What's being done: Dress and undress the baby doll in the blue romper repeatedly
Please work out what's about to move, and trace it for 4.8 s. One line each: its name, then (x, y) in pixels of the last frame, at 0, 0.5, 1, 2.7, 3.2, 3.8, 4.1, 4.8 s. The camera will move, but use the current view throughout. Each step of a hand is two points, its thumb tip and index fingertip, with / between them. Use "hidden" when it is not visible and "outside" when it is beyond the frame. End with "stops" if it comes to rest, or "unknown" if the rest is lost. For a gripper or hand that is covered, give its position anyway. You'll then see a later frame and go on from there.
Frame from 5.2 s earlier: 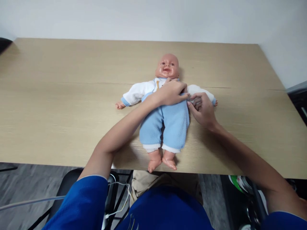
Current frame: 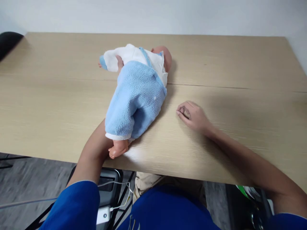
baby doll in white top: hidden hidden hidden (181, 105) (222, 139) outside (161, 219) (166, 201)
blue elephant romper: hidden hidden hidden (180, 111) (216, 171) (203, 216) (190, 198) (188, 192)
right hand: (178, 112)/(179, 112) (192, 118)/(192, 120) (191, 119)/(194, 119) (201, 97)/(195, 88) (255, 166)/(291, 132) outside outside (184, 225)/(192, 229)

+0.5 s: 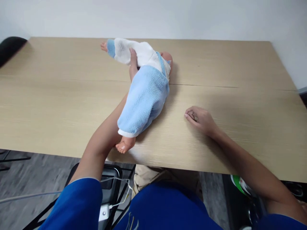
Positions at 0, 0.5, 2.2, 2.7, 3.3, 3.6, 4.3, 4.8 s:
baby doll in white top: hidden hidden (176, 102) (208, 129) (167, 226) (158, 210) (164, 195) (165, 210)
blue elephant romper: hidden hidden (175, 108) (205, 158) (196, 203) (186, 190) (184, 186) (190, 200)
right hand: (186, 115)/(187, 117) (186, 116)/(189, 116) (192, 94)/(188, 87) (236, 151)/(263, 120) outside outside (181, 218)/(188, 222) (184, 186)/(175, 181)

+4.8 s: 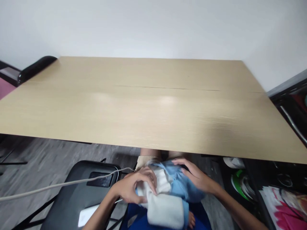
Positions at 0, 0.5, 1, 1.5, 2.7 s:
baby doll in white top: (162, 192) (160, 194) (161, 195) (156, 192) (155, 190)
blue elephant romper: (185, 182) (182, 182) (183, 181) (184, 180) (269, 179)
left hand: (148, 206)/(154, 194) (150, 167)/(144, 172) (149, 179)/(144, 180) (147, 177)/(143, 182) (148, 171)/(144, 177)
right hand: (180, 170)/(172, 168) (150, 161)/(150, 163) unknown

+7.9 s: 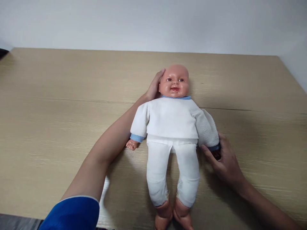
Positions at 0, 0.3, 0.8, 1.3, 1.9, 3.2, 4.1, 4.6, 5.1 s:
baby doll in white top: (173, 131) (172, 131) (173, 131) (173, 131) (173, 131) (187, 175) stops
blue elephant romper: hidden hidden hidden hidden hidden outside (193, 222) hidden hidden

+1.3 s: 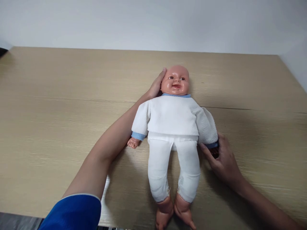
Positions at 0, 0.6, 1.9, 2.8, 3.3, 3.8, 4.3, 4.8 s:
baby doll in white top: (174, 130) (173, 130) (189, 170) stops
blue elephant romper: hidden hidden outside (193, 219) outside hidden (250, 220) (229, 202)

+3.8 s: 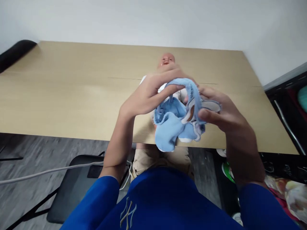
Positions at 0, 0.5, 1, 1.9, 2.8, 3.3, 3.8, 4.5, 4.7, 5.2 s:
blue elephant romper: (178, 118) (178, 85) (175, 87) (174, 81) (170, 86) (170, 83) (175, 81) (165, 121) (164, 120) (165, 113)
left hand: (184, 86)/(192, 85) (162, 12)/(170, 40) (181, 76)/(176, 71) (165, 81)/(162, 79) unknown
right hand: (192, 114)/(186, 102) (204, 29)/(199, 45) (195, 28)/(184, 43) (181, 81)/(186, 64) (180, 103)/(172, 97) (180, 102)/(168, 94) (185, 85)/(169, 82) (168, 121)/(168, 107) (167, 120)/(164, 108) (169, 112)/(168, 103)

